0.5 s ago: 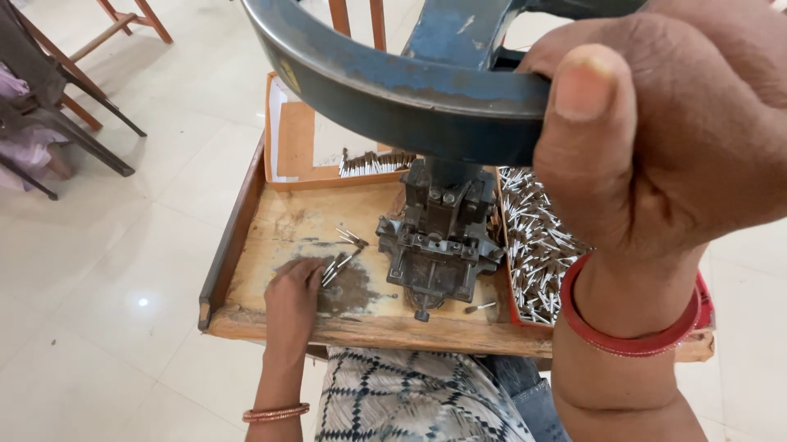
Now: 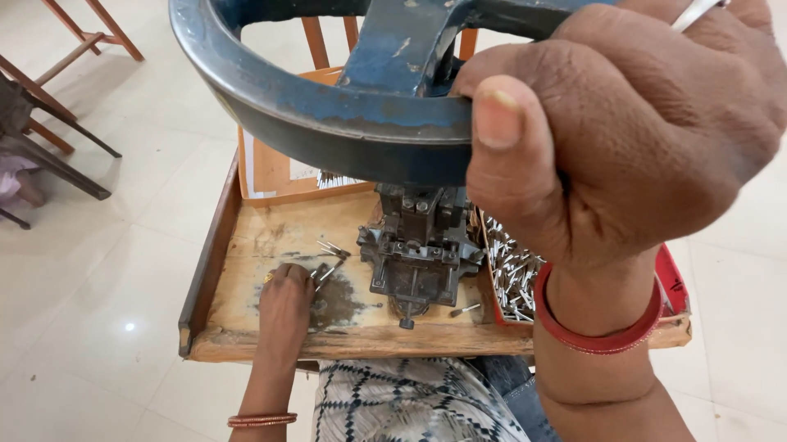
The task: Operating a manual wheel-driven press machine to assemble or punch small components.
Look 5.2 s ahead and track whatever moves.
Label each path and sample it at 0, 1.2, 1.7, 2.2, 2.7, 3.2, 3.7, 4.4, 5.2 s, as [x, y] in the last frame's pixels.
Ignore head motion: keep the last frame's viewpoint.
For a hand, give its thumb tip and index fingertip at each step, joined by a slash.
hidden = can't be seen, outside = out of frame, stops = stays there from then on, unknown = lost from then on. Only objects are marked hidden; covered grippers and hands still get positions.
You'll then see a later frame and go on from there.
blue metal press wheel: [412, 55] [467, 13] outside [409, 33] [431, 17] [456, 5] outside [418, 16] [433, 9]
small metal pin with brown tip: [314, 273] [424, 250] hidden hidden hidden hidden hidden hidden hidden
small metal pin with brown tip: [325, 274] [325, 274] [325, 274] [325, 274] [321, 264] [368, 254] [419, 244] hidden hidden
small metal pin with brown tip: [321, 284] [321, 284] [321, 284] [321, 284] [321, 284] [321, 284] [321, 284] [321, 284] [387, 267]
left hand: [310, 281]/[306, 281] [438, 298]/[428, 255] [413, 283]/[415, 258] [443, 283]/[429, 289] [324, 274]/[318, 269] [434, 266]/[416, 252] [431, 290]/[419, 255] [478, 282]/[490, 264] [380, 278]/[378, 272]
right hand: [530, 110]/[502, 85] [520, 90]/[517, 85] [348, 95]/[418, 105] [523, 104]/[510, 92] [543, 89]/[519, 72] [528, 91]/[504, 75] [493, 83]/[499, 95] [596, 89]/[536, 77] [518, 88]/[507, 76]

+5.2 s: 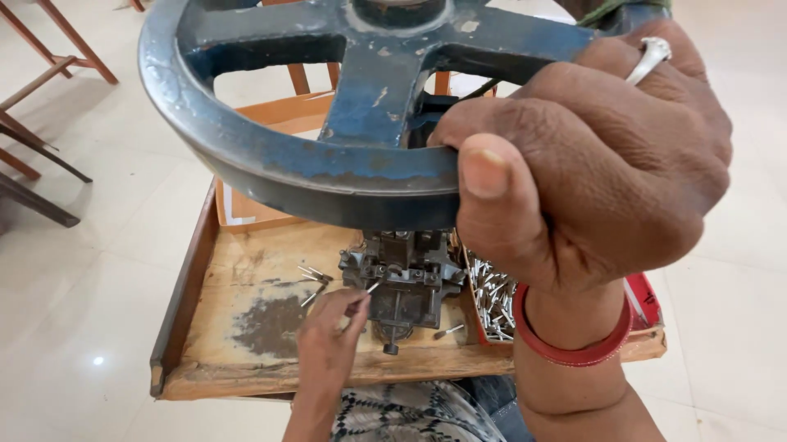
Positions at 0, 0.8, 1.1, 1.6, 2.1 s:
blue metal press wheel: [391, 68] [408, 75] [412, 72] [414, 71] [405, 69]
small metal pin with brown tip: [368, 292] [411, 267] [413, 268] [413, 269] hidden
left hand: [362, 301]/[360, 295] [417, 318]/[407, 273] [416, 316]/[409, 273] [415, 316]/[404, 275] [403, 302]/[397, 270]
right hand: [471, 143]/[465, 122] [494, 146]/[470, 126] [493, 142]/[467, 123] [475, 142]/[460, 124] [242, 159]/[306, 163]

